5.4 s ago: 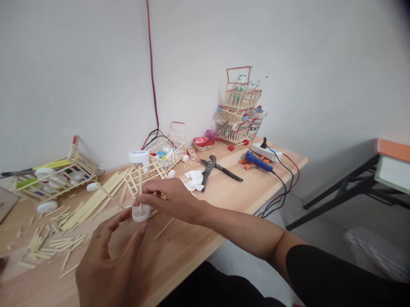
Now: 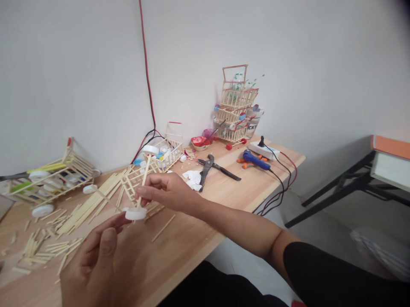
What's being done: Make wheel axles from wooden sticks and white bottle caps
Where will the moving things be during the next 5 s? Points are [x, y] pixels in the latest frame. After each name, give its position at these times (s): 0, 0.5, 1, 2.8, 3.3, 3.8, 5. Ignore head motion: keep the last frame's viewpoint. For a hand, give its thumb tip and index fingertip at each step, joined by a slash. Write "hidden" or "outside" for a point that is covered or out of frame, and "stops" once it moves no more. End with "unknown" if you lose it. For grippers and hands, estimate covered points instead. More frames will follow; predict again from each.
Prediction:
wooden stick axle with two white bottle cap wheels: [143, 182] [150, 174] [141, 183] [137, 188] [140, 190] [149, 178] [153, 174]
right hand: [126, 197]/[141, 202] [135, 179]/[146, 189] [127, 200]/[146, 203] [125, 205]/[153, 210] [124, 204]/[153, 210] [138, 182]/[149, 191] [141, 174]/[145, 183]

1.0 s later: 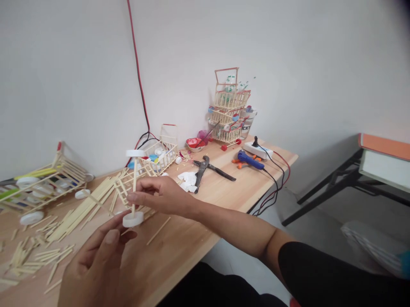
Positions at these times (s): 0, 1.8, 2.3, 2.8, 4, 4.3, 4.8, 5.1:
wooden stick axle with two white bottle cap wheels: [135, 186] [130, 191] [131, 194] [142, 181] [145, 176] [147, 174] stops
left hand: [113, 225]/[121, 218] [128, 234]/[113, 224] unknown
right hand: [118, 204]/[139, 206] [115, 209]/[145, 213] [115, 208]/[145, 214] [129, 185]/[142, 194] [132, 177]/[138, 186] [136, 172]/[140, 183] [137, 174]/[141, 183] [134, 172]/[141, 184]

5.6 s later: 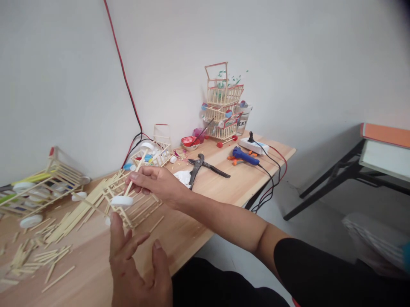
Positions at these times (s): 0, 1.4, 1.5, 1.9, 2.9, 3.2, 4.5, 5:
wooden stick axle with two white bottle cap wheels: [133, 177] [117, 201] [116, 200] [122, 192] [143, 162] [139, 169] [121, 199] [119, 202]
left hand: [157, 238]/[148, 232] [117, 236]/[122, 221] [115, 237]/[120, 225] [125, 245]/[124, 233] [96, 256]/[102, 269] [110, 240]/[89, 230] unknown
right hand: [118, 174]/[129, 186] [104, 216]/[123, 218] [103, 216]/[123, 218] [99, 205]/[121, 212] [133, 166]/[137, 176] [122, 177]/[133, 185] [106, 215]/[117, 219] [103, 219]/[118, 219]

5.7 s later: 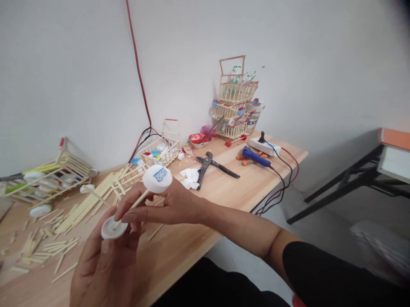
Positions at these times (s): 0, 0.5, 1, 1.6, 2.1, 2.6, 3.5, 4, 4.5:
wooden stick axle with two white bottle cap wheels: [136, 204] [138, 248] [156, 209] [157, 186] [163, 186] [164, 191] [168, 202] [173, 196] [177, 194]
left hand: [116, 225]/[118, 206] [91, 226]/[105, 207] [134, 197]/[133, 185] [144, 175]/[139, 164] [154, 174]/[145, 160] [140, 173]/[146, 163] [141, 177]/[142, 171] [139, 173]/[142, 166] [155, 191]/[146, 167]
right hand: [112, 232]/[122, 225] [124, 247]/[124, 253] [143, 216]/[145, 210] [149, 188]/[148, 187] [155, 187]/[153, 189] [153, 190]/[152, 192] [152, 193]/[155, 199] [154, 182]/[158, 194] [157, 175]/[161, 188]

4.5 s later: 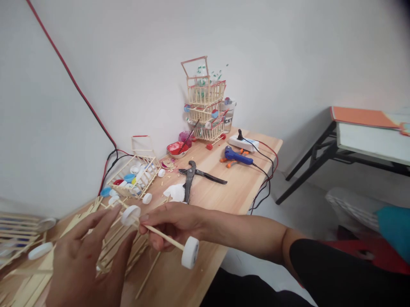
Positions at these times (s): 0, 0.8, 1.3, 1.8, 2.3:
wooden stick axle with two white bottle cap wheels: [161, 235] [157, 246] [163, 221] [167, 217] [146, 197]
left hand: [133, 235]/[115, 209] [128, 239]/[125, 214] [138, 237]/[143, 226] [141, 232]/[145, 225] [142, 234]/[138, 214]
right hand: [129, 221]/[139, 233] [132, 230]/[137, 246] [150, 219]/[148, 244] [151, 218]/[148, 221] [130, 213]/[141, 214]

